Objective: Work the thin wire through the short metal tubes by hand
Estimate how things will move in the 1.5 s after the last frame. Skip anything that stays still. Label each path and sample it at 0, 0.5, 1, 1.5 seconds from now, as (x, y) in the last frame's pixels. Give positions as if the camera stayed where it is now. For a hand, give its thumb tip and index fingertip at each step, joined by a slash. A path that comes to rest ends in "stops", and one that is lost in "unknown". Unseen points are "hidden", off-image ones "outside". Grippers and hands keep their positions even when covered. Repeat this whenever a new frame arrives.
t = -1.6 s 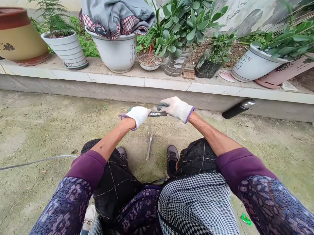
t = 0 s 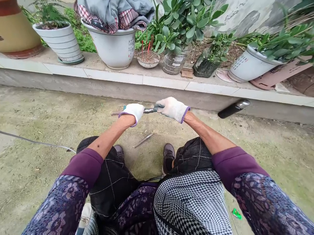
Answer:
wire-wrapped metal tube: (148, 110) (150, 102) (154, 107) (150, 110)
left hand: (142, 113)/(142, 113) (143, 110)/(144, 110) (147, 113)/(150, 113) (142, 110)/(143, 110)

